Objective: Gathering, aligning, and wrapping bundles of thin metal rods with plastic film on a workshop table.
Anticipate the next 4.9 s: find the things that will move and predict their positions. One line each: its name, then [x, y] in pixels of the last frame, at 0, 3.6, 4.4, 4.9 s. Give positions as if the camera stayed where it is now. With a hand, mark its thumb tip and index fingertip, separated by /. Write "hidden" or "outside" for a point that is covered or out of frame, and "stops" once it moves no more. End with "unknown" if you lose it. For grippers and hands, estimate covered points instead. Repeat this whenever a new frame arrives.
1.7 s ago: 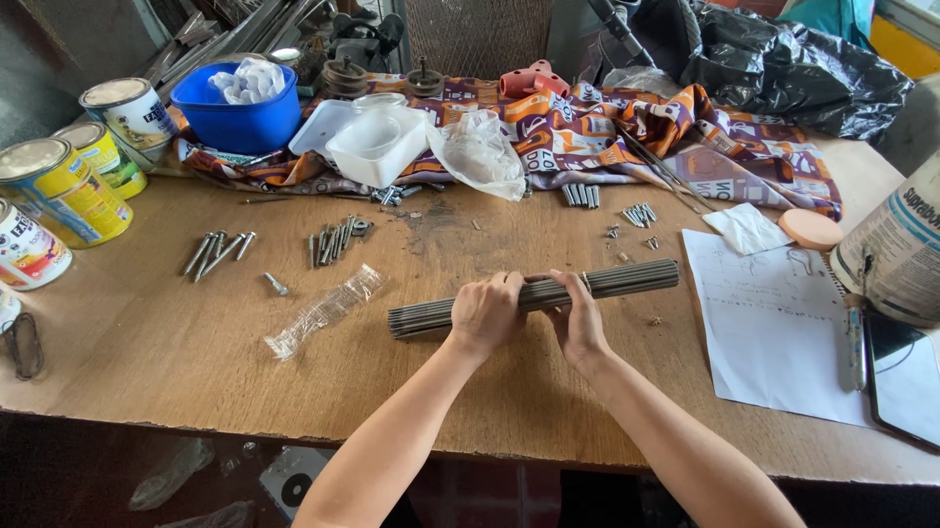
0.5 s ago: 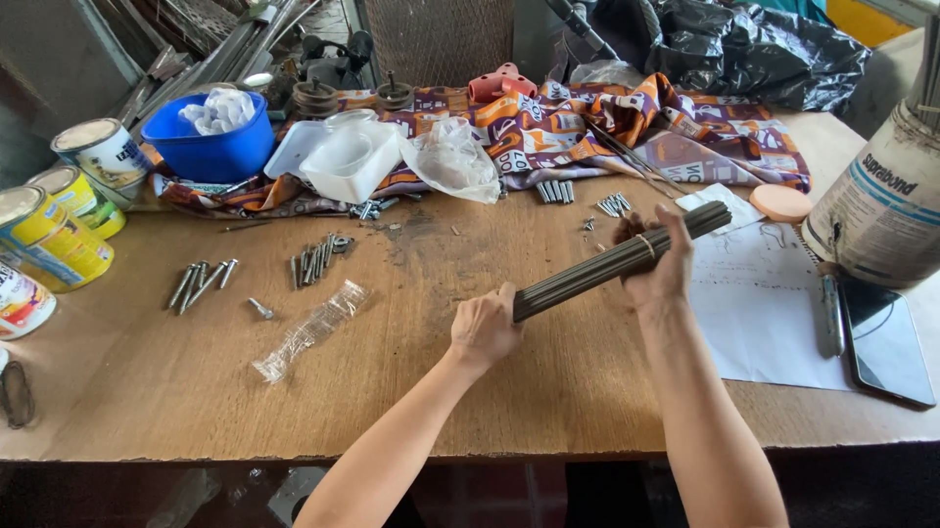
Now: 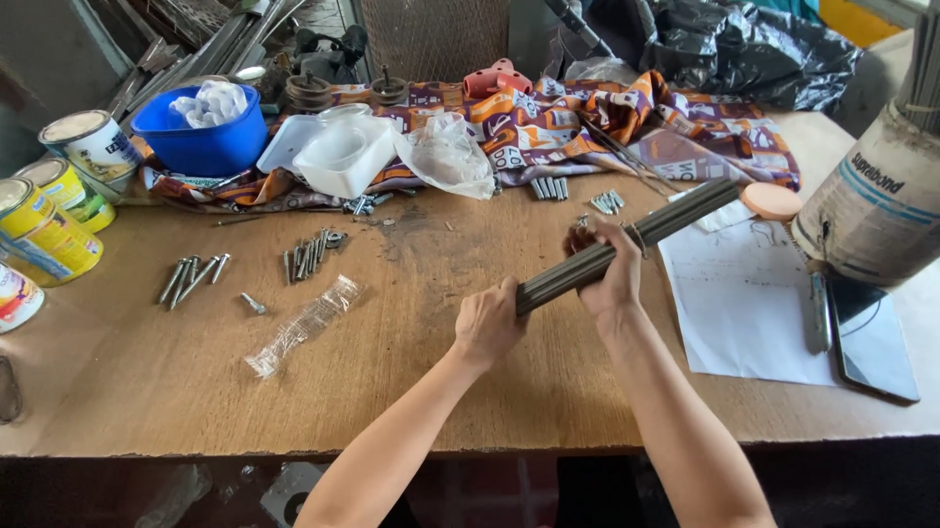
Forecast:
bundle of thin metal rods: [611, 254] outside hidden hidden
left hand: [523, 317]/[510, 302] [502, 279]/[497, 257] [528, 287]/[504, 244] [494, 264]/[479, 237]
right hand: [596, 220]/[602, 243] outside [527, 266]/[529, 250] [507, 300]/[506, 284]

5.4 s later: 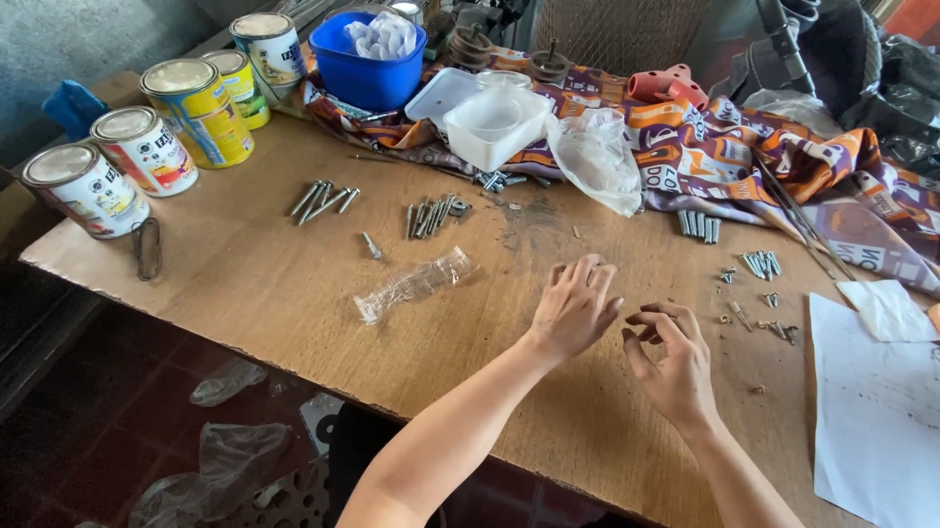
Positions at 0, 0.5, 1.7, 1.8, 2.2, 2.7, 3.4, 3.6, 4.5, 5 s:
left hand: [621, 300]/[610, 274] [616, 304]/[608, 274] [609, 313]/[604, 295] [609, 312]/[604, 294] [612, 311]/[606, 291] [612, 307]/[607, 292] [611, 306]/[607, 293] [609, 310]/[607, 294] [593, 297]/[586, 287] [585, 281]/[581, 269]
right hand: [627, 333]/[631, 320] [621, 335]/[624, 322] [610, 345]/[609, 337] [610, 346]/[610, 336] [601, 352]/[602, 340] [603, 352]/[600, 339] [605, 352]/[601, 337] [604, 348]/[603, 340] [585, 297]/[588, 291] [560, 197]/[590, 185]

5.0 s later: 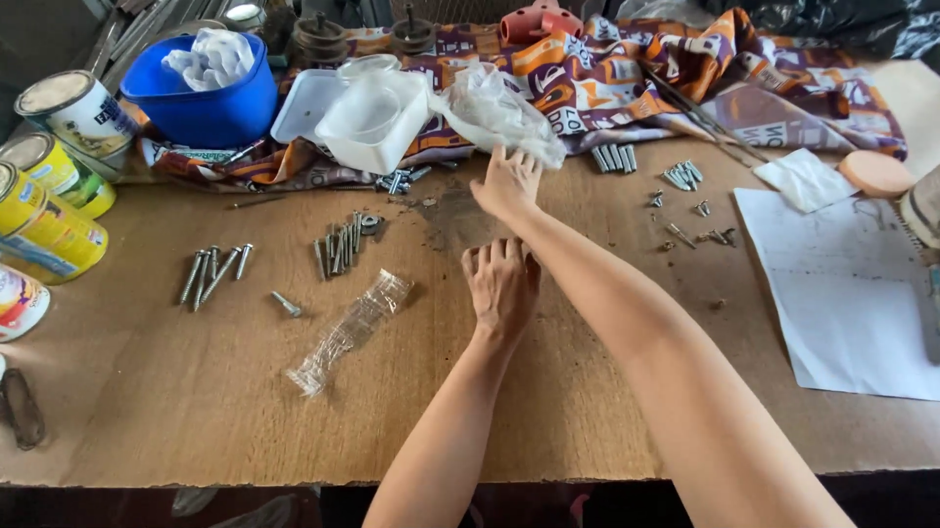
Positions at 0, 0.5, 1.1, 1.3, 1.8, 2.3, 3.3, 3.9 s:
crumpled translucent plastic bag: [496, 114] [495, 89] stops
clear round plastic container with lid: [367, 103] [367, 103] [365, 100] [355, 101] [525, 179] [580, 276] [581, 271] [590, 272]
left hand: [527, 259]/[518, 248] [525, 261]/[516, 253] [525, 273]/[528, 266] [529, 261]/[522, 259] [500, 248]/[490, 242] [513, 225]/[496, 225] [553, 253]/[543, 246] [557, 258]/[556, 250]
right hand: [471, 180]/[497, 155] [486, 142]/[502, 124] [387, 135]/[377, 139] [383, 118]/[368, 112] [579, 204]/[582, 211] [695, 243]/[708, 252] [649, 231]/[649, 218] [702, 196]/[699, 189]

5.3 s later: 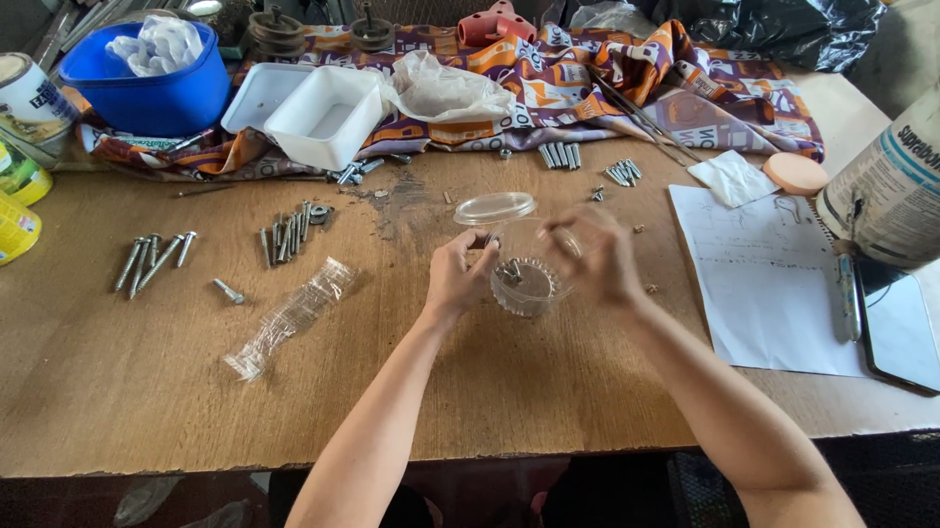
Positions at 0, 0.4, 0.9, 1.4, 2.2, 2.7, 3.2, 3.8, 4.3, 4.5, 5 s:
bunch of short silver screws: [623, 173] [623, 173] [623, 173] [623, 173] [623, 173] [613, 180] [617, 180] [517, 266] [549, 285] stops
small cluster of stubby silver screws: [596, 194] [596, 194] [595, 194] [528, 242] hidden hidden hidden hidden hidden hidden hidden
left hand: [496, 246]/[500, 241] [503, 249]/[504, 244] [501, 251]/[502, 245] [494, 248]/[496, 244] [495, 248]/[497, 243] [493, 250]/[495, 244] [495, 252]/[498, 245] [478, 234]/[478, 230] unknown
right hand: [538, 237]/[542, 230] [592, 196]/[594, 184] [597, 204]/[599, 199] [539, 257]/[522, 242] [595, 172]/[643, 149] [606, 183]/[607, 177] [612, 191]/[617, 184] [529, 265]/[510, 255] [503, 228]/[498, 226] [493, 214]/[498, 197] [475, 240]/[464, 225]

